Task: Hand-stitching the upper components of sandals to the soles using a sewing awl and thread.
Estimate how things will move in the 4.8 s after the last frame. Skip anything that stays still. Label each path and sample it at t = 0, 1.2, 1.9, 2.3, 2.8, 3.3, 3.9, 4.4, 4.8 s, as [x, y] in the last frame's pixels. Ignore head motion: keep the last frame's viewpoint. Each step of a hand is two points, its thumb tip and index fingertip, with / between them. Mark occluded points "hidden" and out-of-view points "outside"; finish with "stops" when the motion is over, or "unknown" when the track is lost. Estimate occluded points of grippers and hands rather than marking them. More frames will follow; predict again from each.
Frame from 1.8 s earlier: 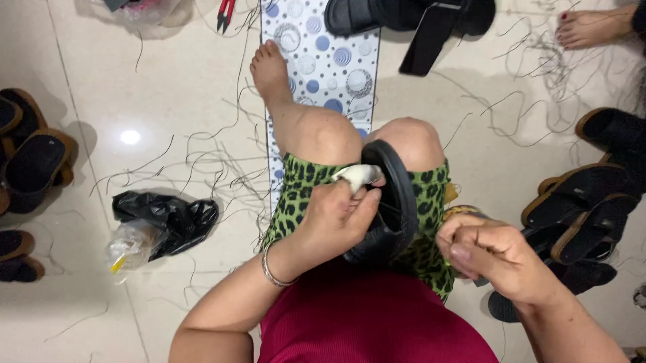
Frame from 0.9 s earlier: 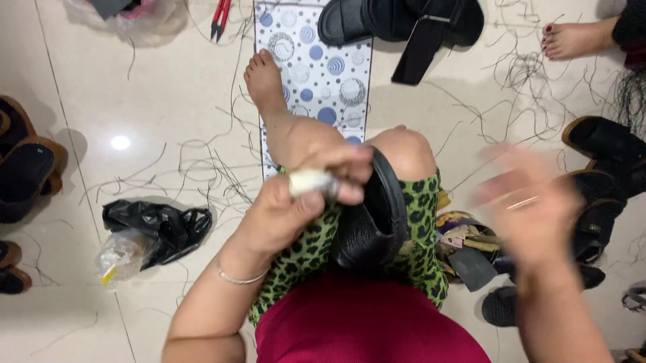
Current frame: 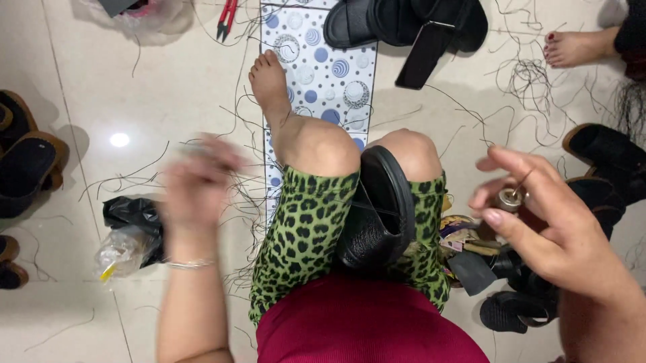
black slide sandal: [376, 210] [375, 218] [387, 197] [389, 195] [383, 207] [394, 210] [381, 226] [376, 217] [376, 217]
wooden-handled sewing awl: [510, 199] [414, 218] [418, 208] [414, 207] [415, 211] [465, 230] [480, 230] [464, 256] [466, 247]
black stitching thread: [303, 197] [292, 134] hidden hidden [383, 219] [384, 221] [385, 223] [423, 248] [372, 216]
left hand: [195, 162]/[199, 174] [388, 209]/[388, 172] [400, 228]/[385, 227] [408, 240]/[391, 230] [368, 206]/[376, 198] [400, 222]/[391, 218] [383, 203]/[368, 207] [353, 199]/[346, 181] [331, 232]/[316, 245]
right hand: [492, 215]/[490, 147] [414, 223]/[420, 216] [423, 212]/[430, 202] [420, 212]/[427, 207] [421, 213]/[419, 199] [455, 231]/[444, 236] [462, 216]/[449, 222] [434, 252]/[414, 249] [580, 127]/[591, 131]

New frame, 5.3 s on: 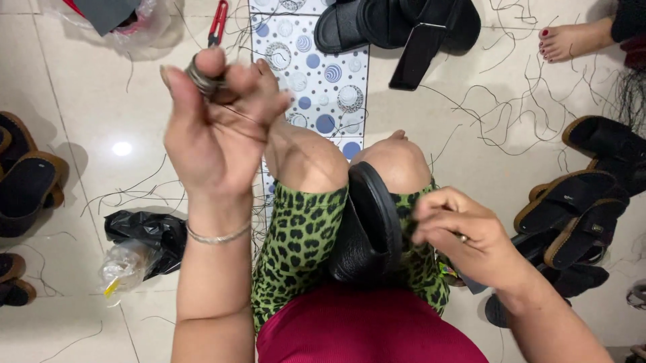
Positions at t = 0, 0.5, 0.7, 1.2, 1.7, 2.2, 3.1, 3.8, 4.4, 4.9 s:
black slide sandal: [366, 224] [366, 224] [366, 224] [366, 224] [371, 228] [373, 198] [375, 227] stops
wooden-handled sewing awl: [459, 237] [477, 218] [501, 188] [439, 212] [402, 216] [410, 205] hidden hidden hidden [417, 198]
black stitching thread: [295, 153] [310, 160] [288, 201] [356, 218] hidden hidden hidden hidden hidden [293, 173]
left hand: [166, 74]/[213, 59] [417, 255]/[392, 242] [149, 185]/[151, 198] [330, 168]/[330, 159] [384, 202]/[387, 180] [379, 242]/[392, 223] [338, 183]/[332, 157] [366, 255]/[369, 219] [321, 228]/[342, 224] [185, 100]/[221, 114]
right hand: [425, 237]/[416, 241] [436, 219]/[429, 215] [486, 203]/[484, 160] [448, 233]/[405, 208] [408, 222]/[413, 218] [417, 212]/[417, 200] [544, 298]/[532, 311] [403, 249]/[390, 228] [478, 189]/[481, 164] [419, 188]/[407, 214]

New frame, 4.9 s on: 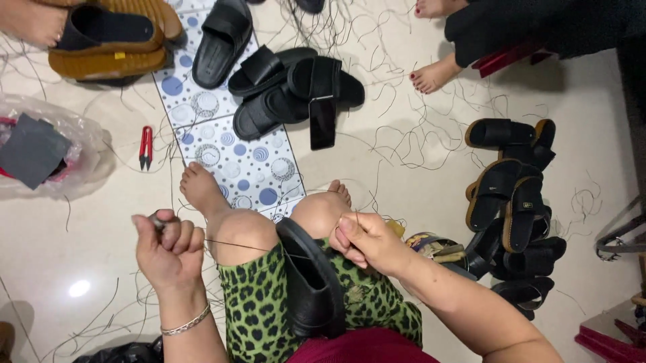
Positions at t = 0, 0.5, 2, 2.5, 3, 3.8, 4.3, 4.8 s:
black slide sandal: [311, 280] [318, 270] [318, 250] [317, 259] [324, 258] [324, 240] stops
wooden-handled sewing awl: [357, 230] hidden [370, 248] [365, 253] [363, 248] [418, 219] stops
black stitching thread: [237, 245] hidden hidden [322, 264] hidden hidden hidden hidden
left hand: [130, 216]/[164, 217] [165, 261]/[189, 268] [318, 239]/[333, 211] [322, 247]/[320, 233] [326, 236]/[318, 216] [318, 225]/[316, 195] [324, 228]/[313, 192] [325, 226]/[311, 188]
right hand: [343, 220]/[346, 246] [315, 233]/[306, 205] [392, 258]/[356, 240] [389, 263]/[353, 246] [357, 235]/[345, 212] outside [612, 54]/outside outside

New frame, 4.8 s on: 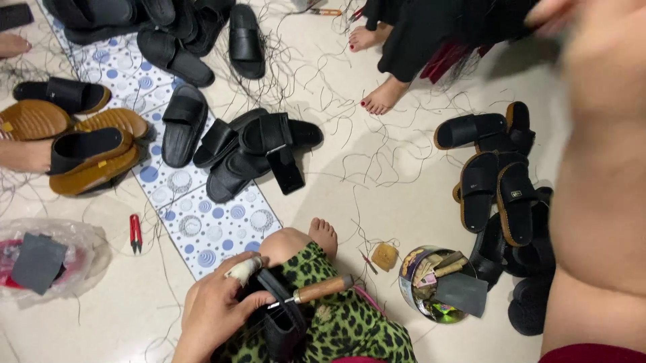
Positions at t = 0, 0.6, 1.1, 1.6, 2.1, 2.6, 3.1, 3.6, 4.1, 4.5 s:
black slide sandal: [281, 315] [272, 301] [267, 290] [269, 294] [266, 300] [266, 309] [273, 322] stops
wooden-handled sewing awl: [317, 290] [317, 290] [302, 293] [291, 295] [329, 287] [332, 297] [307, 347] [328, 323] [348, 299] [331, 295]
black stitching thread: hidden hidden hidden hidden [313, 295] [303, 300] [272, 311] [239, 323] [202, 336] [281, 338]
left hand: [277, 299]/[260, 264] [258, 291]/[247, 285] [293, 336]/[291, 330] [284, 315]/[278, 312] [280, 305]/[281, 308] [271, 316]/[268, 295] [229, 341]/[218, 312] outside [67, 354]/[92, 330] [229, 324]/[222, 307]
right hand: [534, 3]/[513, 16] [341, 234]/[320, 208] [313, 292]/[303, 285] [315, 294]/[293, 283] [334, 287]/[333, 292] [332, 295]/[323, 297] [319, 338]/[293, 337] [490, 136]/[492, 138] [319, 310]/[326, 325] [318, 282]/[330, 301]

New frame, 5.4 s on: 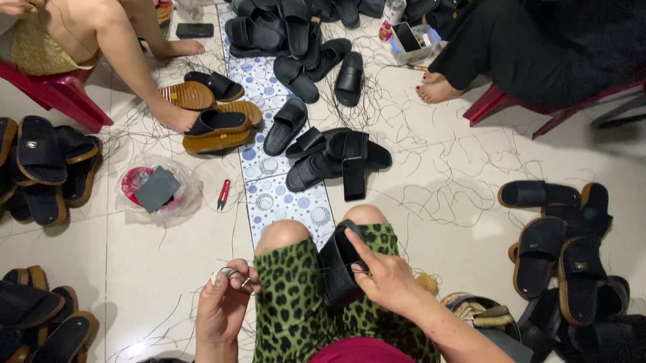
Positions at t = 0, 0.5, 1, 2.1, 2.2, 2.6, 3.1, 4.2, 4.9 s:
black slide sandal: [343, 265] [342, 273] [348, 290] [353, 301] [349, 299] [351, 269] [343, 259] [331, 262] [331, 262]
wooden-handled sewing awl: hidden hidden [435, 253] [381, 290] [369, 289] [372, 275] [366, 267] [407, 288] hidden
black stitching thread: [288, 270] [285, 292] [351, 299] hidden hidden hidden hidden [367, 276] hidden
left hand: [223, 274]/[236, 287] [212, 282]/[220, 293] [213, 303]/[200, 300] [356, 281]/[357, 267] [356, 280]/[348, 272] [349, 287]/[343, 299] [355, 290]/[348, 297] [330, 260]/[322, 266] [318, 291]/[326, 280]
right hand: [358, 267]/[351, 228] [353, 275]/[346, 233] [424, 263]/[424, 225] [387, 299]/[379, 287] [376, 293]/[373, 287] [377, 278]/[370, 267] [371, 271]/[365, 260] [392, 294]/[394, 311] [436, 235]/[432, 218]

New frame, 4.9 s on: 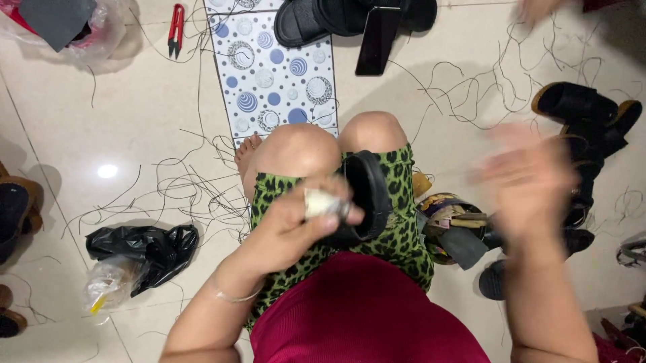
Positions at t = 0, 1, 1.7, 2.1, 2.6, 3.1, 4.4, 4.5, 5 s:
black slide sandal: [361, 200] [361, 200] [381, 190] [387, 200] [387, 204] [383, 209] [377, 208] stops
wooden-handled sewing awl: hidden hidden [438, 205] [415, 209] hidden hidden hidden hidden [442, 215]
black stitching thread: hidden [262, 181] [273, 155] [281, 168] hidden hidden [379, 210] [370, 206] [323, 187]
left hand: [337, 227]/[349, 212] [133, 150]/[146, 164] [394, 214]/[387, 152] [379, 215]/[378, 215] [380, 231]/[385, 225] [380, 208]/[374, 213] [330, 247]/[331, 249] [339, 246]/[346, 245] [228, 130]/[260, 131]
right hand: [503, 161]/[511, 136] [465, 219]/[447, 180] [444, 224]/[414, 197] [424, 216]/[422, 195] [436, 231]/[417, 204] [459, 245]/[475, 266] [643, 124]/[635, 126] [585, 147]/[585, 137] [451, 180]/[443, 204]

